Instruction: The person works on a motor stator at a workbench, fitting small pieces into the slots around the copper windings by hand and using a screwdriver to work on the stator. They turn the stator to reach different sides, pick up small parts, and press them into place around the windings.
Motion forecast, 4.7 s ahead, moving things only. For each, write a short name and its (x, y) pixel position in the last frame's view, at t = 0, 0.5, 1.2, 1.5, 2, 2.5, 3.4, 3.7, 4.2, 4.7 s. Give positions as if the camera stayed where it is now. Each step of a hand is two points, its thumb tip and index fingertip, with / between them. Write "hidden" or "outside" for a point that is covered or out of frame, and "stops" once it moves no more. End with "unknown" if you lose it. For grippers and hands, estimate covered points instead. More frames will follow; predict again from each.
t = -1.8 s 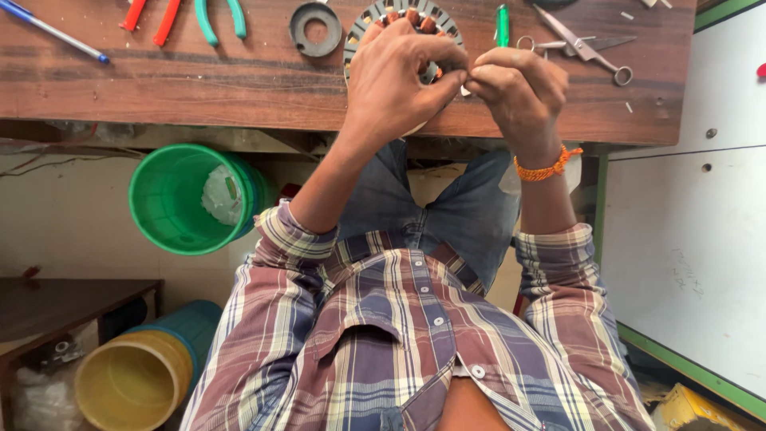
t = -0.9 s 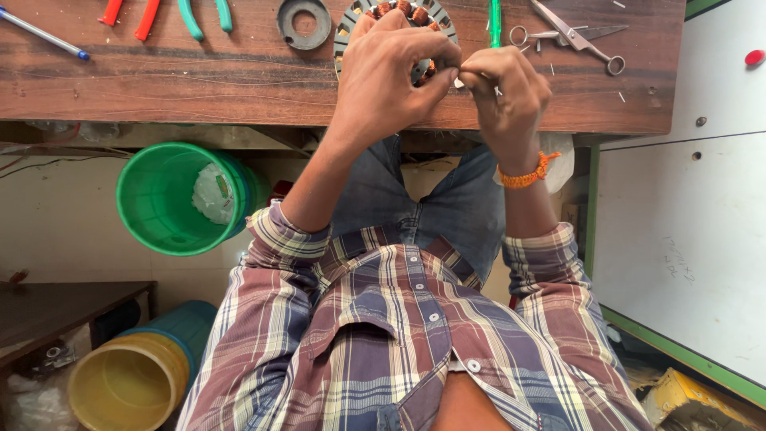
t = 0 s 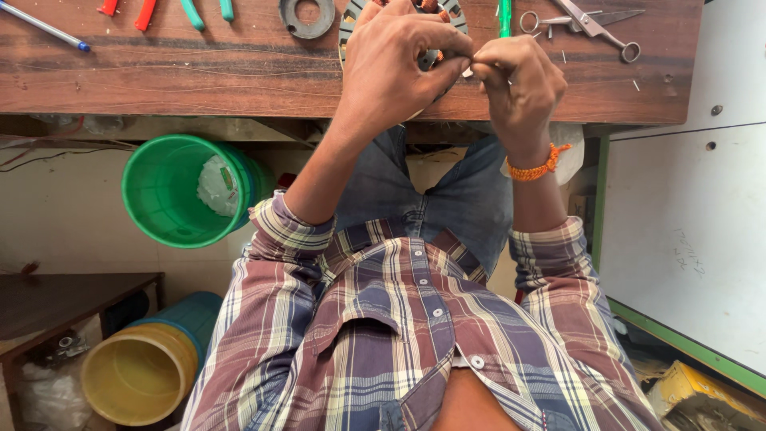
right hand: (470, 62)/(484, 52) (481, 56)/(494, 39) (493, 59)/(479, 57) (467, 62)/(483, 58) (505, 45)/(488, 46) (467, 64)/(483, 56) (472, 62)/(486, 57) (501, 50)/(475, 64) (474, 64)/(491, 59) (487, 61)/(475, 73)

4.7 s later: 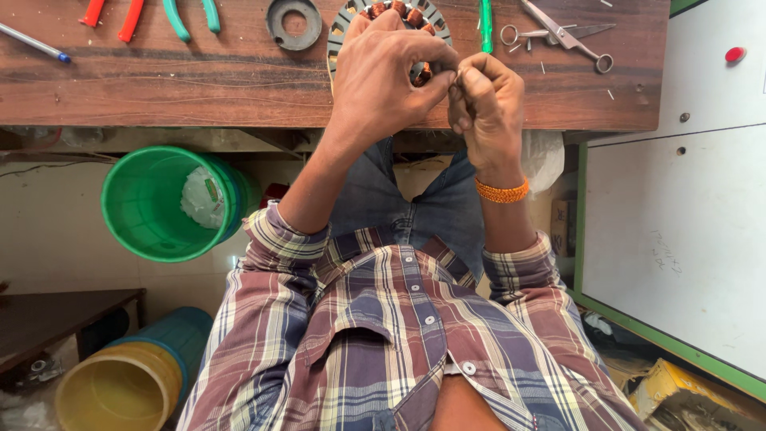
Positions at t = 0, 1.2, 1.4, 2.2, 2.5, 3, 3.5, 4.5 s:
steel scissors: (561, 36) (561, 36) (579, 63) (610, 108) (563, 118) (479, 136) (431, 121) (611, 78)
left hand: (448, 74)/(448, 66) (428, 54)/(425, 49) (426, 56)/(424, 48) (449, 58)/(446, 50) (450, 61)/(448, 52) (440, 58)/(439, 50) (434, 62)/(431, 51) (426, 52)/(428, 41)

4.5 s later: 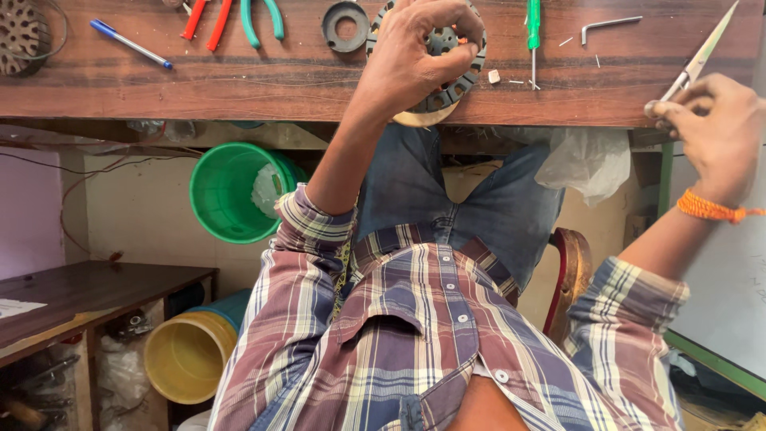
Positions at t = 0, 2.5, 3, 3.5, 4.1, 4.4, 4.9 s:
steel scissors: (689, 72) (688, 49) stops
green-handled screwdriver: (534, 38) (589, 66) (569, 35) (565, 29) (566, 21) (570, 10) outside
right hand: (664, 101)/(678, 100) (591, 63)/(607, 37) (567, 28)/(588, 4) (548, 27)/(571, 12) (543, 23)/(564, 13) (541, 11)/(559, 0) outside

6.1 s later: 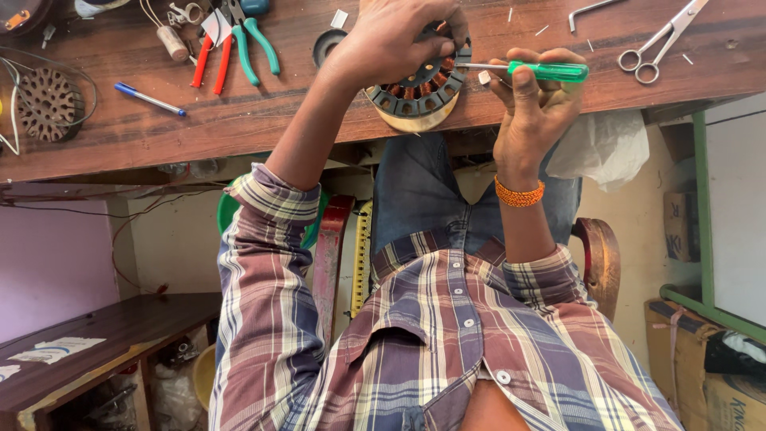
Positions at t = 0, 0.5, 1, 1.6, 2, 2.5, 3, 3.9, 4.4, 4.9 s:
round motor stator with copper windings: (413, 57) (413, 62) (421, 58) (423, 54) (423, 55) (437, 52) stops
green-handled screwdriver: (527, 71) (525, 65) (527, 93) (545, 55) (535, 49) outside (546, 108) (529, 119) (522, 120) (541, 80)
left hand: (450, 46)/(451, 34) (454, 50)/(455, 33) (465, 45)/(464, 27) (465, 38)/(462, 22) (461, 39)/(453, 22) (427, 77)/(413, 56) (461, 85)/(459, 20) (460, 86)/(455, 15) (467, 77)/(456, 9) unknown
right hand: (522, 67)/(544, 54) (516, 60)/(540, 49) (511, 84)/(533, 79) (549, 54)/(564, 40) (533, 56)/(553, 39) outside (532, 106)/(558, 97) (509, 117)/(529, 105) (501, 114)/(524, 106) (524, 77)/(541, 67)

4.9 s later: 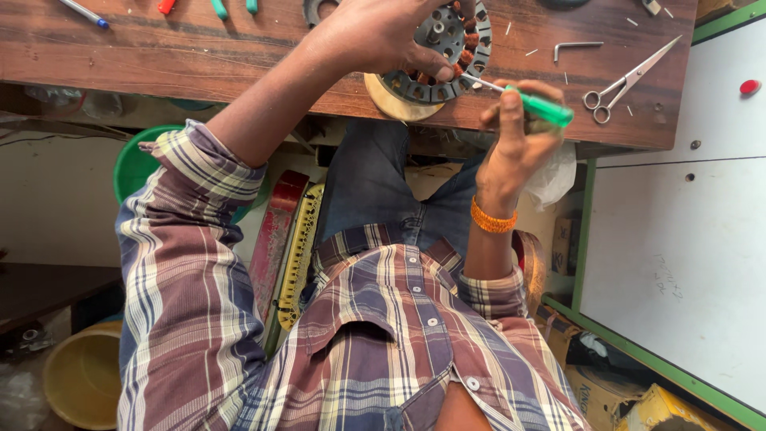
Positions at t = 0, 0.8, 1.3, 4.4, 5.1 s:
green-handled screwdriver: (521, 101) (500, 128) (463, 144) (471, 117) (461, 135)
right hand: (509, 93)/(522, 88) (487, 121)/(502, 119) (453, 134)/(472, 129) (456, 110)/(467, 97) (446, 122)/(464, 110)

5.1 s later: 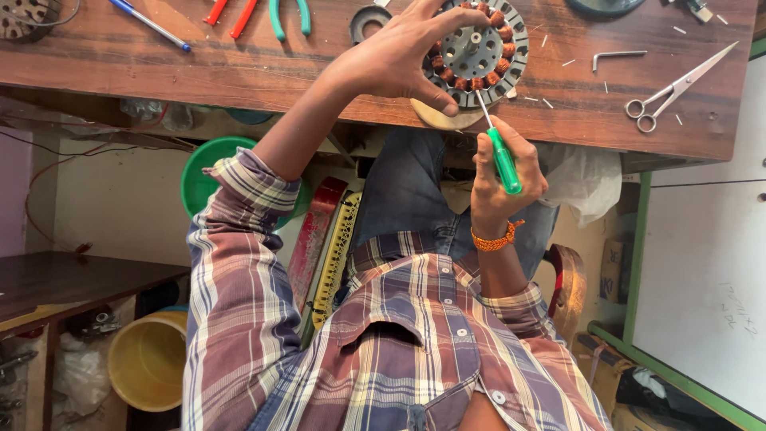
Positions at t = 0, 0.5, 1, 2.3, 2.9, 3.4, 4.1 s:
round motor stator with copper windings: (472, 49) (473, 51) (482, 52) (486, 54) (495, 55) (491, 55) (489, 58)
green-handled screwdriver: (498, 146) (528, 134) (543, 136) (514, 148) (571, 135) (540, 143) hidden
left hand: (447, 112)/(483, 21) (453, 114)/(483, 26) (472, 112)/(474, 28) (468, 113)/(487, 30) (496, 114)/(494, 35) (499, 112)/(490, 30) (420, 51)/outside
right hand: (482, 134)/(501, 122) (514, 122)/(525, 113) (533, 126)/(539, 117) (494, 133)/(515, 124) (558, 122)/(567, 115) (522, 131)/(536, 122) outside

